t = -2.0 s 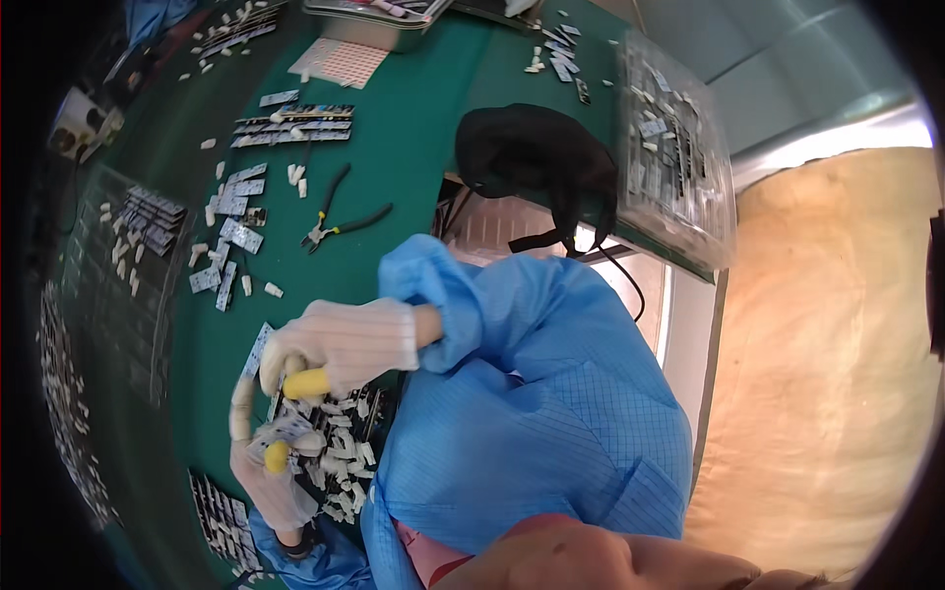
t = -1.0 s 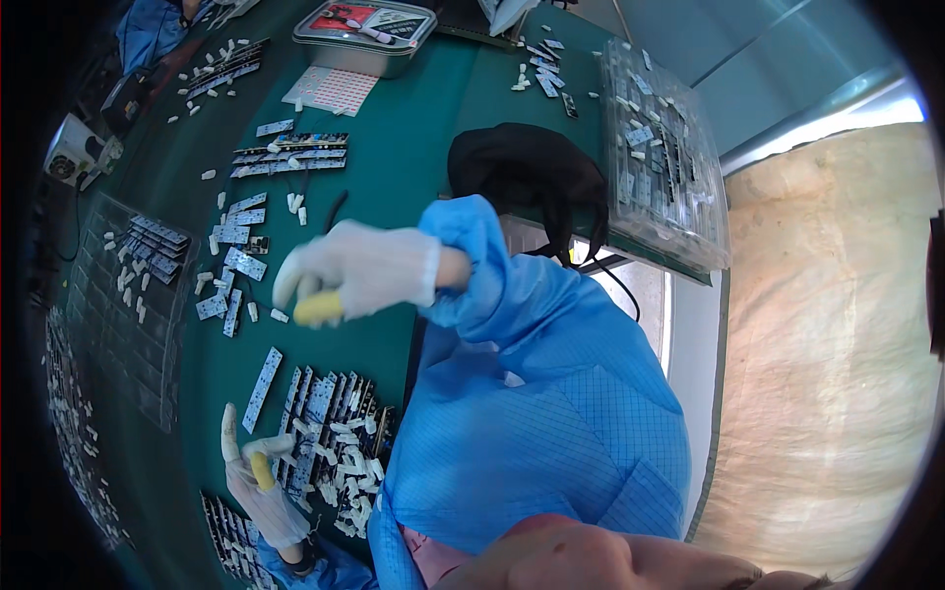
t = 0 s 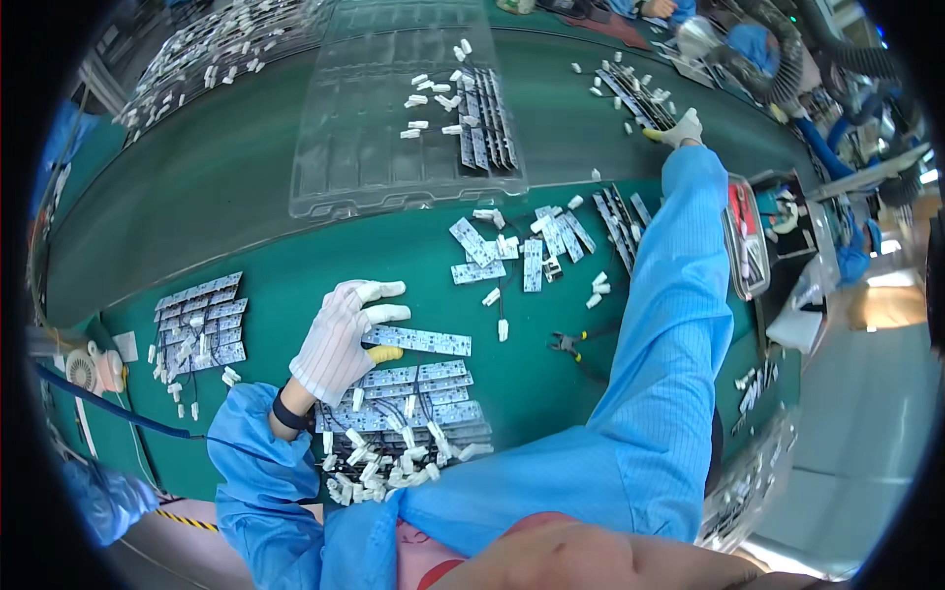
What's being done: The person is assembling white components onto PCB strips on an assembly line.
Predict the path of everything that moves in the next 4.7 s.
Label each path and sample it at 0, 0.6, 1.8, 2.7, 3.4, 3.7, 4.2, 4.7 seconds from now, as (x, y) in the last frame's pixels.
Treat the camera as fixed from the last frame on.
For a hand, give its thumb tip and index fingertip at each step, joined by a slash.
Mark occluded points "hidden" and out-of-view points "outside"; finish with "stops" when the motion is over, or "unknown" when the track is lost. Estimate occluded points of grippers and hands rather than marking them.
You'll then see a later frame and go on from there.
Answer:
bundle of long PCB strips with white connectors: (636, 97) (613, 86) (297, 134) (303, 198) stops
long LED PCB strip with wires: (416, 341) (416, 341) (404, 333) (412, 333) (406, 330) (384, 328) (379, 365) (370, 375)
left hand: (393, 359)/(402, 316) (394, 358)/(399, 317) (394, 337)/(396, 324) (401, 342)/(396, 331) (384, 341)/(388, 324) (365, 342)/(366, 310) (344, 403)/(328, 341) (339, 417)/(318, 359)
right hand: (644, 132)/(686, 113) (623, 115)/(640, 99) (291, 161)/(327, 158) (401, 196)/(379, 172) (395, 201)/(365, 170) (425, 330)/(417, 267) (419, 353)/(418, 324) (447, 355)/(433, 307)

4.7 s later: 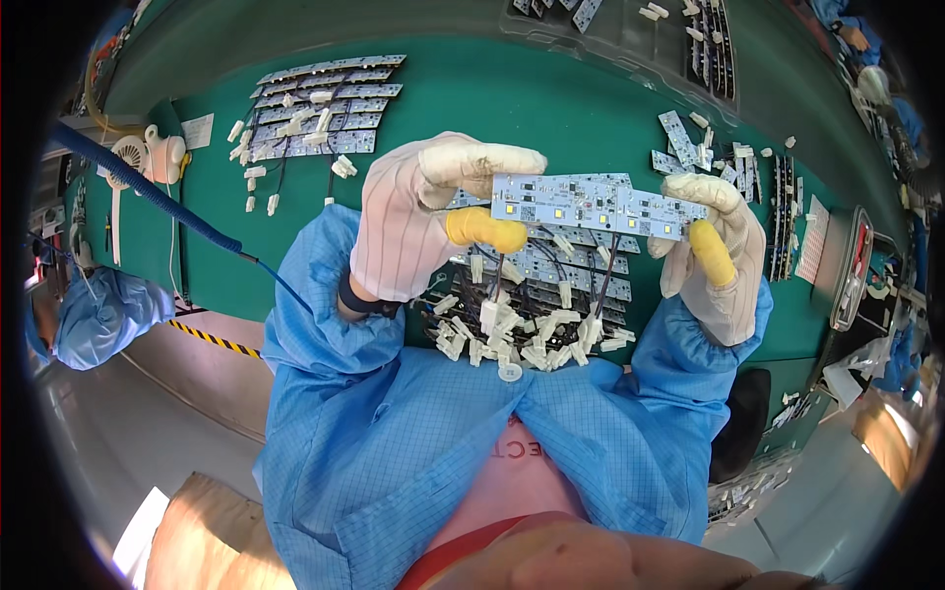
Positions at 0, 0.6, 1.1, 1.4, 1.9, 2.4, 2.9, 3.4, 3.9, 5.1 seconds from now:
long LED PCB strip with wires: (598, 206) (593, 210) (586, 205) (584, 204) (579, 199) (580, 197) (569, 191) (571, 189) (349, 44) hidden
long LED PCB strip with wires: (568, 209) (568, 209) (568, 209) (568, 209) (568, 209) (568, 209) (568, 209) (568, 209) (568, 209) (588, 197)
cluster of short wired PCBs: (706, 153) (706, 153) (706, 153) (706, 153) (706, 153) (706, 153) (706, 153) (706, 153) (706, 153) (679, 147)
left hand: (529, 242)/(531, 163) (520, 229)/(518, 155) (491, 190)/(485, 120) (500, 213)/(492, 125) (482, 175)/(477, 109) (478, 204)/(470, 118) (477, 202)/(482, 124) (464, 150)/(484, 135) (301, 47)/(315, 32) (544, 208)/(570, 191)
right hand: (702, 224)/(672, 172) (701, 242)/(673, 183) (694, 280)/(659, 190) (676, 252)/(668, 186) (686, 275)/(659, 187) (676, 253)/(662, 176) (683, 240)/(653, 166) (689, 212)/(643, 211) (624, 233)/(622, 169) (680, 172)/(716, 142)

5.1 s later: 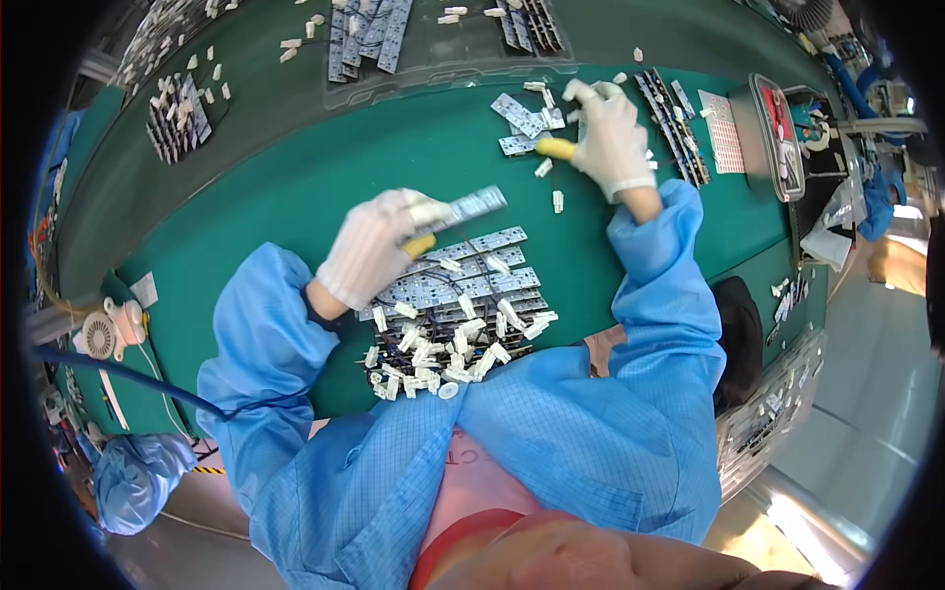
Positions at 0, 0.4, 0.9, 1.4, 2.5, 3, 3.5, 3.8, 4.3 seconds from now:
long LED PCB strip with wires: (450, 214) (483, 239) (437, 246) (437, 246) hidden hidden hidden hidden hidden
short LED PCB with wire: hidden hidden (453, 127) (451, 124) (426, 247) (433, 247) (418, 244) (422, 244) (432, 248)
cluster of short wired PCBs: (534, 121) (407, 180) (382, 193) stops
left hand: (430, 239)/(445, 213) (449, 256)/(472, 232) (331, 181)/(320, 140) (278, 185)/(248, 157) (422, 290)/(390, 224) (422, 300)/(400, 233) (398, 284)/(372, 216) (405, 284)/(378, 221) (372, 272)/(381, 234)
right hand: (548, 142)/(569, 96) (433, 173)/(426, 122) (547, 119)/(534, 91) (482, 113)/(471, 82) (458, 257)/(442, 191) (456, 261)/(451, 187) (458, 277)/(439, 200) (458, 268)/(439, 201) (476, 219)/(465, 243)

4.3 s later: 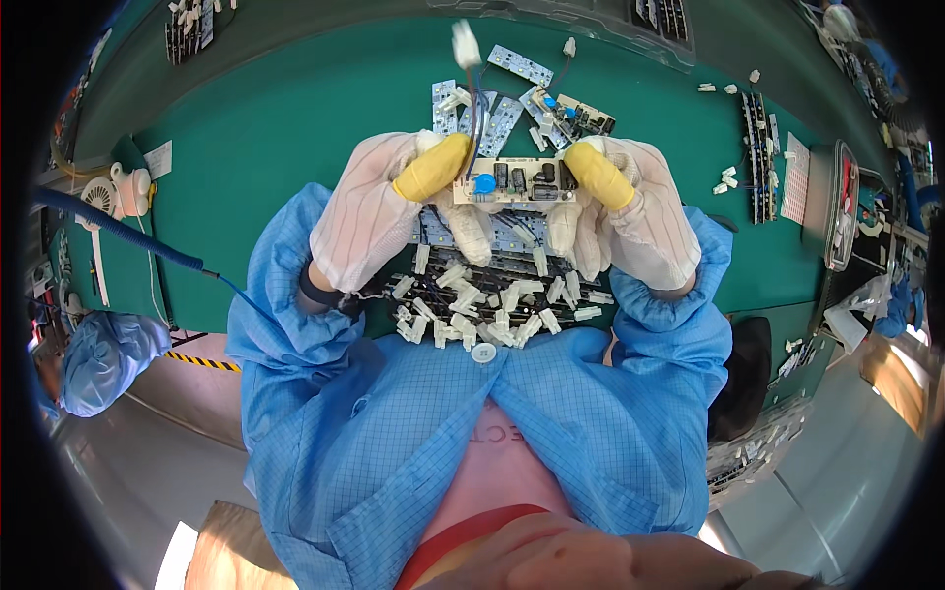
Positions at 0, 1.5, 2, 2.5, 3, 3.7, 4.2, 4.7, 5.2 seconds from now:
short LED PCB with wire: (515, 181) (312, 88) stops
short LED PCB with wire: (520, 65) (544, 166) (533, 171) (529, 175) (526, 174) (522, 184) (526, 176) (487, 138) (484, 144)
black and yellow cutting pliers: hidden hidden hidden hidden (689, 224) (621, 205) (548, 193) (604, 185) (596, 168)
left hand: (433, 187)/(457, 149) (526, 210)/(515, 98) (499, 220)/(495, 137) (496, 212)/(488, 137) (498, 211)/(486, 140) (485, 216)/(491, 146) (494, 209)/(494, 149) (468, 208)/(448, 130) (456, 218)/(445, 138)
right hand: (603, 167)/(560, 188) (510, 228)/(532, 75) (590, 169)/(574, 112) (602, 194)/(564, 131) (658, 250)/(714, 200) (615, 256)/(674, 176) (563, 235)/(605, 158) (593, 227)/(654, 166) (593, 209)/(653, 161)

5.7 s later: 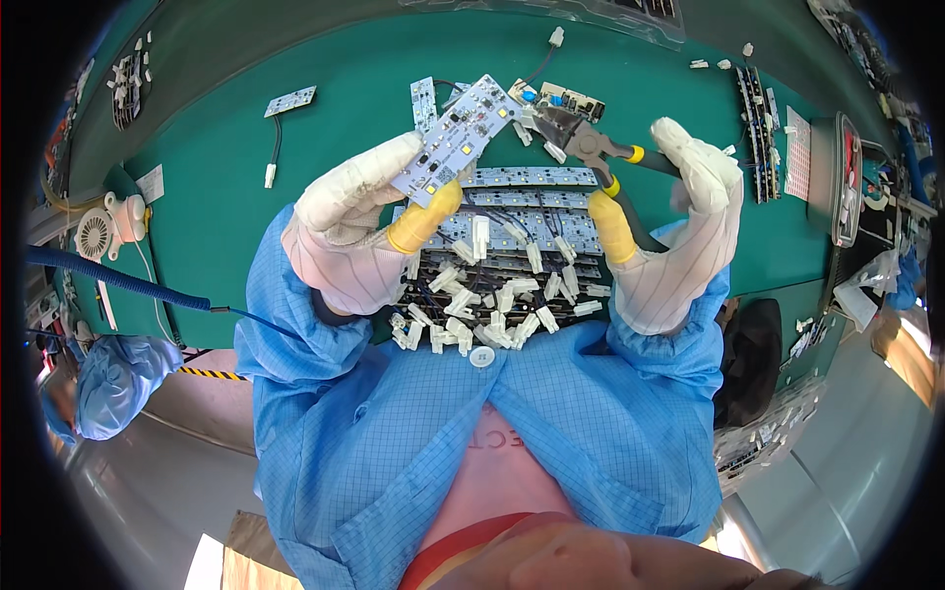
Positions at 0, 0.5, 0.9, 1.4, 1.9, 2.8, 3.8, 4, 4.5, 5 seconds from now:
short LED PCB with wire: (456, 140) (458, 142) (460, 142) (455, 144) (455, 133) (501, 177) (496, 172) (495, 184) (488, 177) (485, 177)
black and yellow cutting pliers: (602, 150) (580, 145) (571, 149) (573, 144) (584, 153) hidden hidden hidden hidden hidden
left hand: (438, 222)/(415, 139) (431, 230)/(411, 148) (432, 230)/(414, 148) (431, 234)/(410, 150) (440, 210)/(405, 128) (465, 193)/(455, 104) (459, 207)/(453, 131) (463, 215)/(459, 137) (461, 225)/(447, 141) (456, 221)/(457, 132)
right hand: (583, 194)/(660, 134) (583, 189)/(662, 122) (582, 188)/(654, 119) (580, 182)/(654, 116) (586, 182)/(675, 121) (542, 238)/(583, 121) (552, 199)/(584, 114) (551, 216)/(587, 133) (542, 212)/(567, 129) (541, 205)/(573, 120)

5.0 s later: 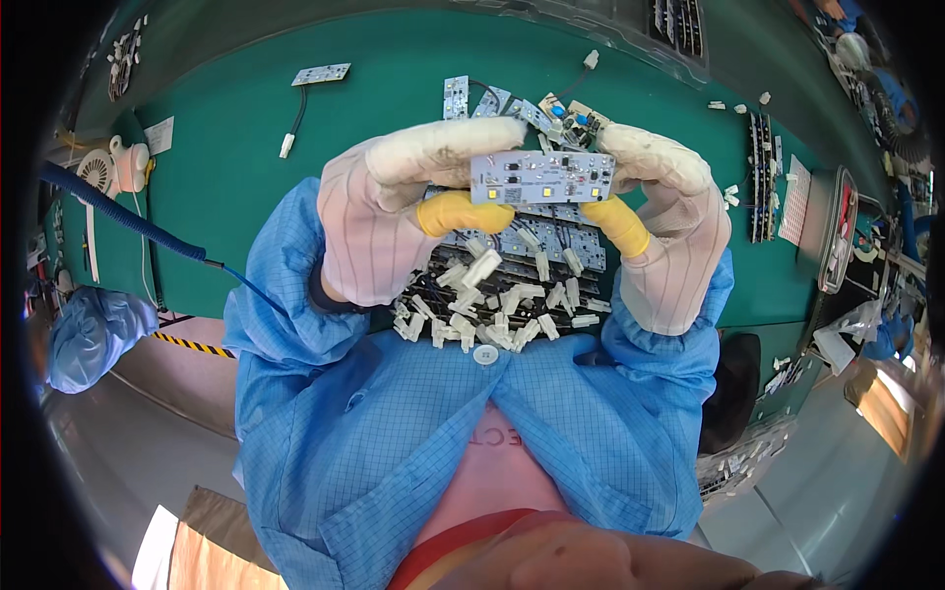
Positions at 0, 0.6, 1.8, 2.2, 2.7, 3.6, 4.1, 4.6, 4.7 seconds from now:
short LED PCB with wire: (542, 177) (550, 175) (315, 55) (310, 46) stops
short LED PCB with wire: (588, 119) (588, 119) (588, 119) (593, 118) (663, 90) (665, 108) (546, 185) (559, 175) (561, 174)
short LED PCB with wire: (536, 118) (536, 118) (536, 118) (536, 118) (604, 79) (528, 72) stops
left hand: (491, 216)/(505, 132) (493, 204)/(490, 117) (289, 68)/(297, 39) (317, 67)/(325, 20) (475, 133)/(489, 81) (533, 146)/(498, 18) (497, 171)/(508, 116) (513, 203)/(519, 143) (522, 206)/(530, 137)
right hand: (571, 214)/(613, 141) (563, 230)/(610, 148) (601, 129)/(607, 91) (625, 124)/(617, 105) (691, 112)/(696, 98) (666, 124)/(694, 116) (574, 215)/(577, 108) (573, 179)/(585, 140) (577, 179)/(583, 139)

